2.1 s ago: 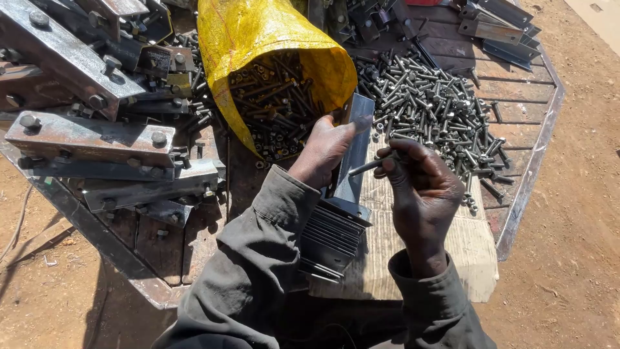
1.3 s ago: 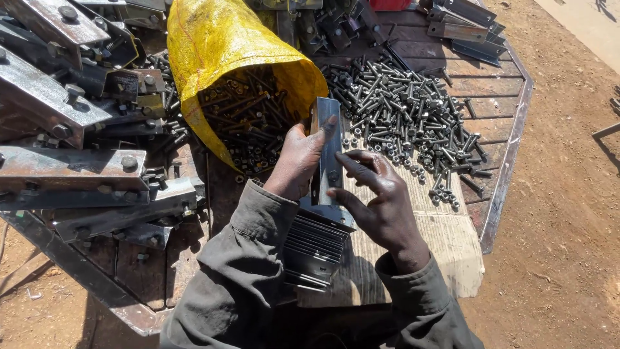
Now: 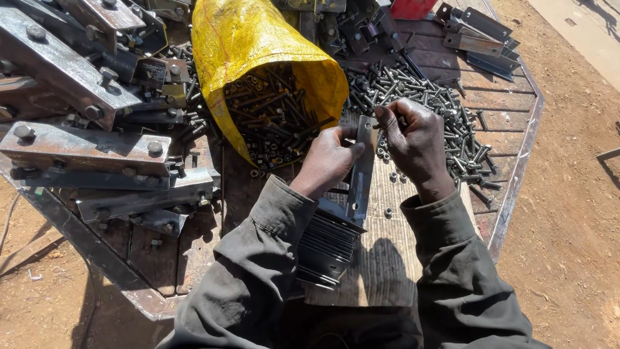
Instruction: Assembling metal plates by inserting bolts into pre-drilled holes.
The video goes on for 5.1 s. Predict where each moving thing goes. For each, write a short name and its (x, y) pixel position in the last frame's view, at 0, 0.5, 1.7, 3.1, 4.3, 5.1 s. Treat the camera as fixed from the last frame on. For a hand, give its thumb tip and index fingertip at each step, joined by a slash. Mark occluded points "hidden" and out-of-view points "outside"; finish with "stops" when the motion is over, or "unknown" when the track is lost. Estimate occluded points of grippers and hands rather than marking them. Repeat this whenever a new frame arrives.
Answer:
steel angle bracket: (361, 167) (363, 171) (359, 153) (375, 58) stops
steel angle bracket: (339, 215) (339, 215) (339, 215) (339, 215) (357, 157) (357, 153)
dark hex bolt: (386, 123) (365, 121) (348, 121) (374, 70) stops
dark hex bolt: hidden hidden hidden hidden (385, 154) (383, 137)
dark hex bolt: hidden hidden hidden hidden (419, 152) (399, 137)
left hand: (365, 145)/(368, 139) (365, 147)/(370, 144) (364, 141)/(364, 137) (277, 121)/(275, 116) (339, 148)/(343, 150) (358, 146)/(365, 138)
right hand: (376, 107)/(380, 120) (365, 119)/(365, 103) (362, 200)/(361, 194) (374, 83)/(374, 83) (403, 156)/(392, 151) (381, 140)/(383, 144)

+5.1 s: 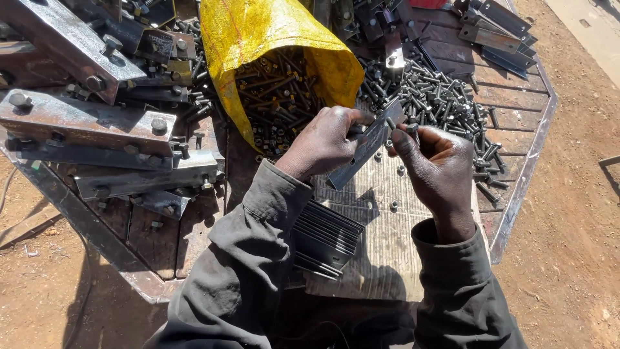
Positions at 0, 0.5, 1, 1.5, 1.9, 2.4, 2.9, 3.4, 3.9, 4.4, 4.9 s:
steel angle bracket: (366, 143) (367, 148) (357, 134) (347, 128) (338, 127) (339, 127) (344, 130) (344, 138) (338, 142) (339, 140) (344, 138)
dark hex bolt: (394, 128) (399, 123) (362, 107) (356, 97) (336, 94) (337, 96) (340, 99) (342, 102) (337, 110) (339, 110) (336, 103)
dark hex bolt: (412, 129) (389, 136) (366, 143) (346, 146) hidden hidden hidden hidden hidden hidden hidden
dark hex bolt: hidden hidden hidden hidden hidden hidden (410, 109) (378, 96) (368, 112) (365, 104) (361, 98)
dark hex bolt: hidden hidden hidden hidden hidden hidden hidden (401, 86) (398, 90) (395, 94) (392, 98)
left hand: (368, 137)/(375, 128) (374, 138)/(383, 129) (358, 134)/(351, 106) (346, 115)/(355, 106) (357, 108)/(330, 93) (358, 106)/(344, 102) (359, 113)/(348, 103) (362, 113)/(355, 108) (356, 119)/(345, 116) (360, 130)/(350, 122) (355, 111)/(345, 118)
right hand: (393, 131)/(394, 136) (389, 120)/(397, 128) (367, 131)/(376, 125) (360, 145)/(361, 113) (418, 120)/(430, 103) (422, 128)/(425, 123) (425, 115)/(411, 102) (374, 94)/(384, 81) (359, 114)/(363, 105) (366, 113)/(372, 117) (387, 117)/(378, 85)

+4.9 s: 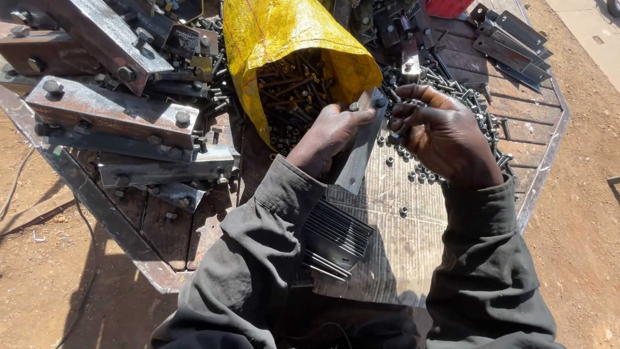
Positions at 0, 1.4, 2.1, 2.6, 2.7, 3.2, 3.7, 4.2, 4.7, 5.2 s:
steel angle bracket: (360, 142) (359, 130) (439, 84) (430, 42) (431, 43) (432, 57) stops
steel angle bracket: hidden hidden hidden hidden hidden (346, 219) (340, 204) (384, 144) (373, 118) (366, 116)
dark hex bolt: (379, 103) (372, 92) hidden hidden hidden hidden hidden hidden hidden hidden
dark hex bolt: (412, 105) (367, 172) hidden hidden hidden hidden hidden hidden hidden hidden
left hand: (372, 116)/(360, 122) (376, 98)/(357, 111) (381, 111)/(385, 109) (360, 102)/(361, 106) (358, 102)/(359, 108) (361, 105)/(358, 108) (387, 132)/(374, 119) (370, 139)/(368, 150) (382, 120)/(369, 115) (381, 119)/(371, 109)
right hand: (405, 123)/(398, 91) (372, 150)/(375, 131) (436, 92)/(440, 81) (426, 55)/(433, 50) (429, 53)/(433, 57) (400, 120)/(397, 113) (360, 208)/(356, 203) (442, 112)/(440, 114) (417, 125)/(421, 115) (437, 107)/(428, 116)

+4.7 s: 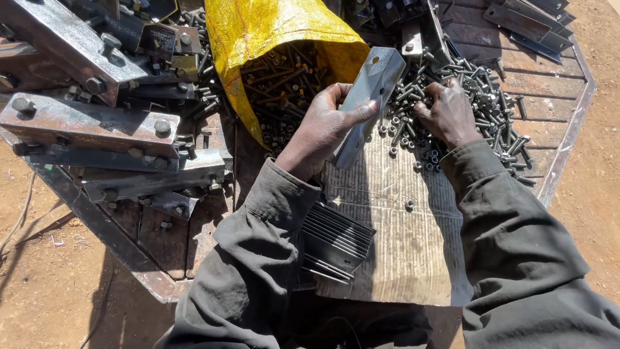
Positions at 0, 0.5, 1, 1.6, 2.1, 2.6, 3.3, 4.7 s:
steel angle bracket: (367, 105) (360, 103) (361, 136) (361, 119) (363, 136) (361, 165) (360, 124) (351, 124)
dark hex bolt: hidden (417, 99) (392, 87) (362, 71) (365, 90) (369, 85) (373, 80) (347, 77)
dark hex bolt: hidden (434, 80) (386, 80) (377, 166) (363, 180) (361, 196) hidden hidden
dark hex bolt: hidden hidden hidden hidden hidden hidden (399, 113) (363, 98)
dark hex bolt: hidden hidden hidden hidden hidden hidden (407, 83) (393, 121)
left hand: (377, 106)/(364, 100) (377, 104)/(366, 94) (372, 125)/(372, 119) (362, 104)/(351, 111) (359, 124)/(358, 119) (354, 140)/(355, 142) (359, 102)/(364, 114) (386, 113)/(365, 112)
right hand: (421, 105)/(425, 94) (437, 87)/(429, 98) (385, 88)/(395, 86) (380, 177)/(378, 174) (369, 169)/(363, 151) (290, 74)/(250, 69) (415, 105)/(403, 98) (395, 129)/(401, 124)

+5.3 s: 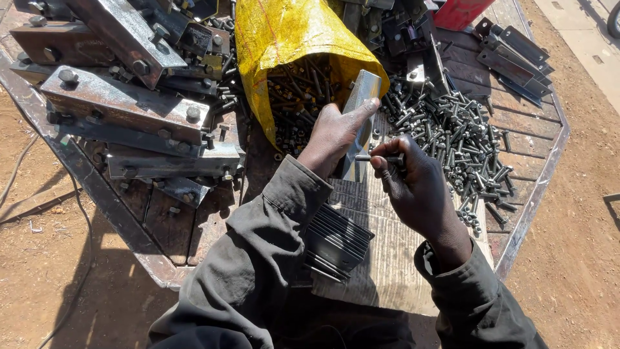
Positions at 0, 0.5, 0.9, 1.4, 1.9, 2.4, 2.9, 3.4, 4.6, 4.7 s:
steel angle bracket: (357, 126) (365, 130) (401, 112) (440, 87) (427, 48) (419, 63) stops
steel angle bracket: hidden hidden hidden hidden hidden (342, 217) (338, 201) (344, 139) (334, 129) (338, 134)
left hand: (385, 104)/(353, 116) (410, 114)/(374, 122) (402, 112)/(398, 124) (372, 105)/(369, 113) (361, 100)/(361, 106) (355, 93)/(355, 100) (341, 117)/(341, 124) (364, 128)/(361, 139) (340, 107)/(341, 113) (343, 118)/(346, 118)
right hand: (377, 159)/(376, 156) (359, 161)/(384, 120) (405, 133)/(413, 112) (472, 102)/(468, 78) (421, 58)/(439, 66) (357, 180)/(359, 187) (351, 203)/(344, 205) (357, 140)/(355, 157) (403, 107)/(404, 97) (403, 110)/(404, 98)

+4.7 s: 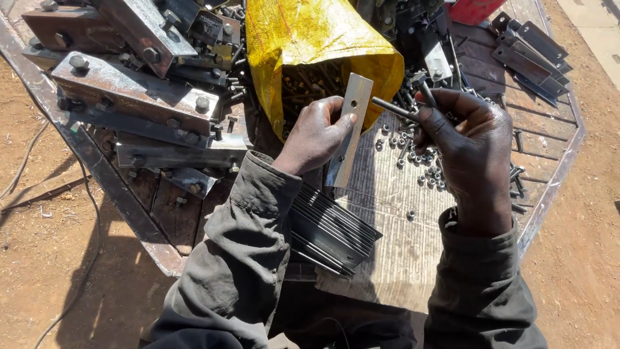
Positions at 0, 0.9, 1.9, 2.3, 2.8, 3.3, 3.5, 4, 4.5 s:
steel angle bracket: (349, 131) (348, 134) (343, 139) (338, 136) (340, 139) (339, 141) (339, 142) (334, 131) (334, 133)
dark hex bolt: (394, 109) (346, 103) (341, 109) (334, 104) (332, 106) (335, 108) (336, 107) (321, 100) (321, 102)
dark hex bolt: (427, 94) (386, 129) (350, 158) (335, 158) hidden hidden hidden hidden hidden
dark hex bolt: hidden hidden hidden hidden (433, 116) (375, 97) (367, 100) (348, 87) (349, 89)
dark hex bolt: hidden hidden hidden hidden hidden (408, 104) (389, 122) (362, 159) (345, 173)
left hand: (354, 115)/(357, 114) (348, 118)/(351, 106) (344, 121)/(344, 114) (353, 112)/(344, 111) (363, 120)/(345, 117) (362, 127)/(350, 122) (364, 130)/(353, 125) (351, 110)/(335, 114) (350, 111)/(336, 116)
right hand: (417, 109)/(419, 96) (380, 123)/(378, 120) (357, 168)/(347, 149) (442, 126)/(448, 125) (428, 121)/(428, 108) (384, 87)/(391, 80) (360, 102)/(369, 86) (359, 161)/(361, 146) (330, 196)/(339, 150)

